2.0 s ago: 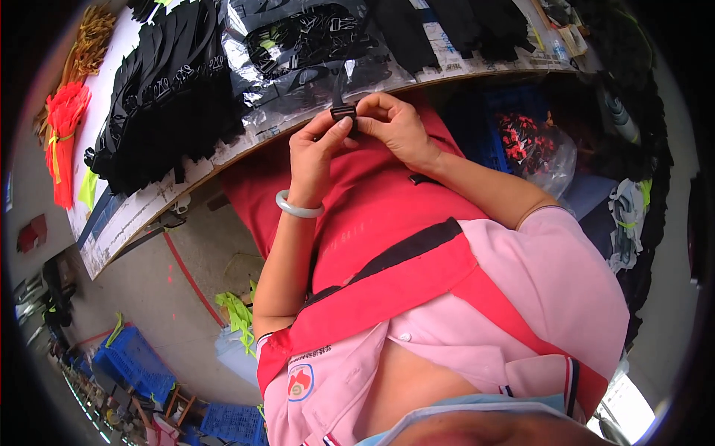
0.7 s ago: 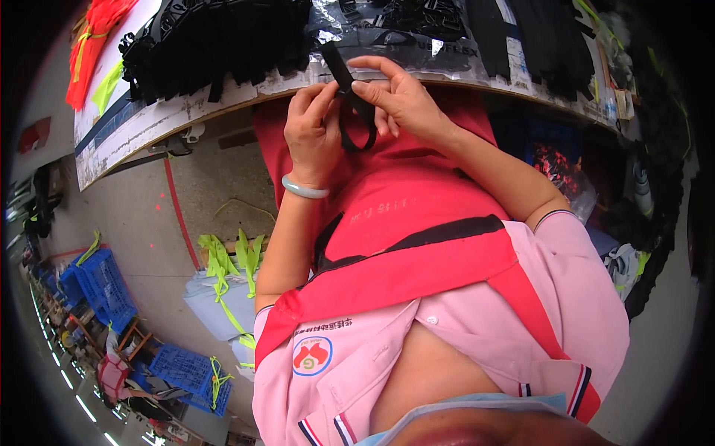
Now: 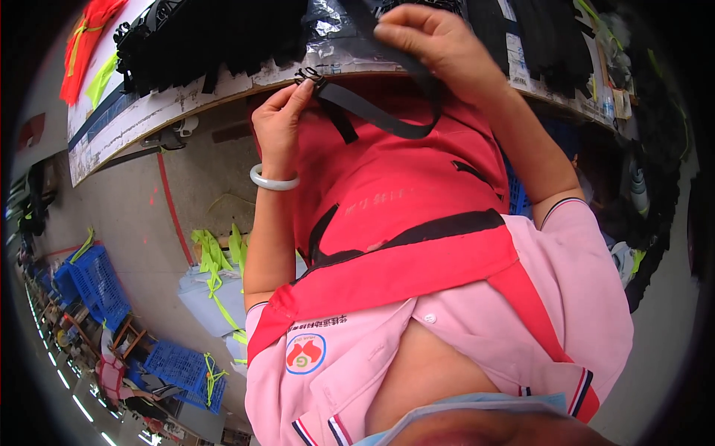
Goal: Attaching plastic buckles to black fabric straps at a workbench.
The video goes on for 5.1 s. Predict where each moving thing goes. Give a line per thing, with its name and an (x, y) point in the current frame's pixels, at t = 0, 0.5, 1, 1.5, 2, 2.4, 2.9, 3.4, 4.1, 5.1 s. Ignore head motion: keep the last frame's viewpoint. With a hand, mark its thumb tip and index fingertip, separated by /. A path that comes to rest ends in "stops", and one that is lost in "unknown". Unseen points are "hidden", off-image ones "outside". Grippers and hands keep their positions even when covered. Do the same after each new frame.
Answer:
black fabric strap: (416, 129) (372, 128) (339, 141) outside outside hidden hidden hidden hidden hidden
black plastic buckle: (309, 78) (305, 76) (302, 84) (188, 15) outside hidden hidden hidden hidden hidden
black plastic buckle: hidden hidden hidden hidden (245, 88) (255, 92) (271, 105) (272, 104) (350, 117) (388, 98)
left hand: (308, 85)/(310, 82) (303, 85)/(299, 76) (291, 95)/(290, 86) (179, 36)/(190, 24) (233, 51)/(247, 38) (246, 56)/(261, 46) (266, 75)/(281, 67) (226, 72)/(271, 48) (349, 113)/(358, 110) (384, 103)/(389, 95)
right hand: (396, 36)/(395, 42) (341, 94)/(347, 104) (314, 80)/(321, 90) unknown

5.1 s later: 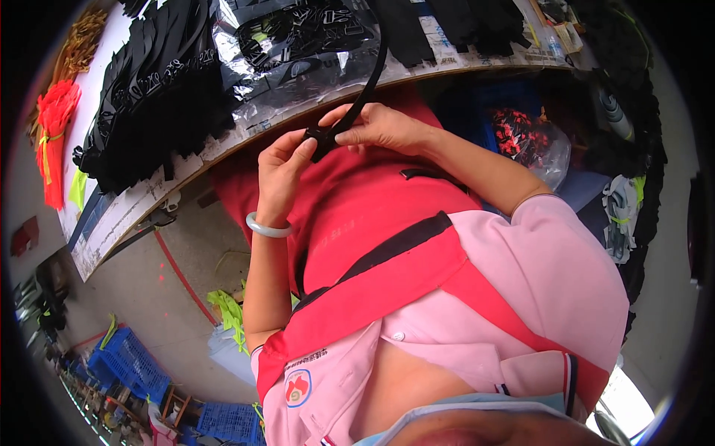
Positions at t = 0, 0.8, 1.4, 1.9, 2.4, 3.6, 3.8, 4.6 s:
black fabric strap: (374, 72) (320, 162) (309, 158) (335, 160) (313, 157) (114, 81) (114, 81) hidden
black plastic buckle: (316, 137) (255, 131) (262, 136) (252, 138) (259, 142) (120, 113) hidden hidden
left hand: (314, 143)/(317, 133) (259, 146)/(258, 131) (264, 144)/(273, 138) (254, 146)/(254, 139) (257, 153)/(259, 142) (115, 124)/(111, 120) (157, 120)/(150, 113) (311, 35)/(300, 18)
right hand: (337, 133)/(329, 135) (293, 140)/(293, 149) (275, 124)/(268, 119) (294, 142)/(302, 149) (275, 132)/(279, 136) (176, 68)/(176, 70) (267, 111)/(263, 116) (316, 170)/(312, 173)

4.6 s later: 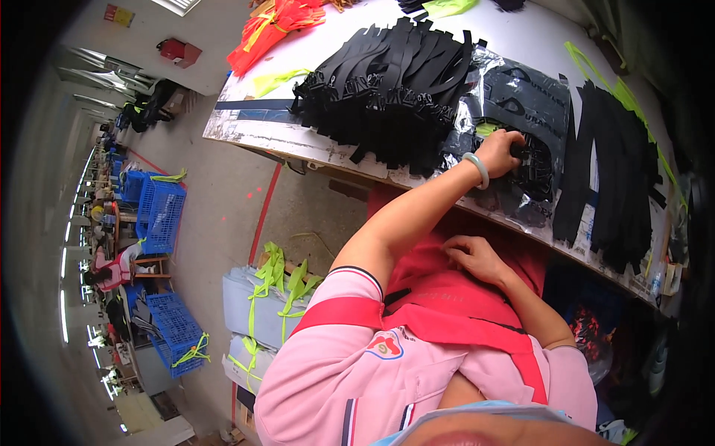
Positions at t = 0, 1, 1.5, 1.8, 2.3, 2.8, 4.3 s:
handful of black plastic buckles: (517, 148) (471, 189) (462, 209) (466, 229) (480, 241) (482, 240) (427, 233)
black plastic buckle: hidden (501, 170) (481, 186) (487, 210) (510, 222) (513, 218) (449, 211)
black fabric strap: hidden hidden (578, 186) (581, 194) (579, 193) (534, 199) (454, 227)
left hand: (518, 160)/(521, 141) (483, 164)/(492, 169) (475, 189)/(482, 198) (482, 211)/(487, 221) (502, 225)/(507, 233) (504, 224)/(507, 232) (442, 210)/(447, 210)
right hand: (450, 252)/(445, 251) (510, 180)/(499, 187) (560, 217)/(563, 206) (574, 231)/(577, 220) (571, 226)/(575, 216) (517, 255)/(511, 245) (460, 220)/(457, 212)

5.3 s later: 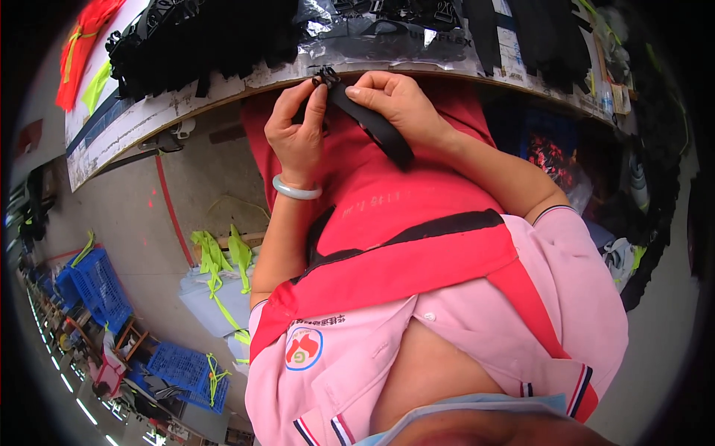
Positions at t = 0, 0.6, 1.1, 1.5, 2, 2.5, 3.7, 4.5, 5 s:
handful of black plastic buckles: (304, 114) (194, 158) (197, 92) (230, 85) (215, 68) (277, 114) (300, 132) (328, 141) (351, 128)
black plastic buckle: (326, 77) (197, 101) hidden hidden hidden hidden hidden hidden hidden
black fabric strap: (378, 129) (232, 16) outside hidden hidden hidden hidden hidden hidden
black plastic buckle: hidden hidden hidden hidden hidden (282, 93) (300, 87) (335, 101) (365, 91)
left hand: (322, 88)/(317, 79) (191, 113)/(204, 100) (184, 63)/(184, 48) (221, 52)/(224, 46) (210, 33)/(213, 23) (260, 80)/(281, 70) (292, 98)/(308, 96) (323, 99)/(346, 105) (362, 96)/(372, 103)

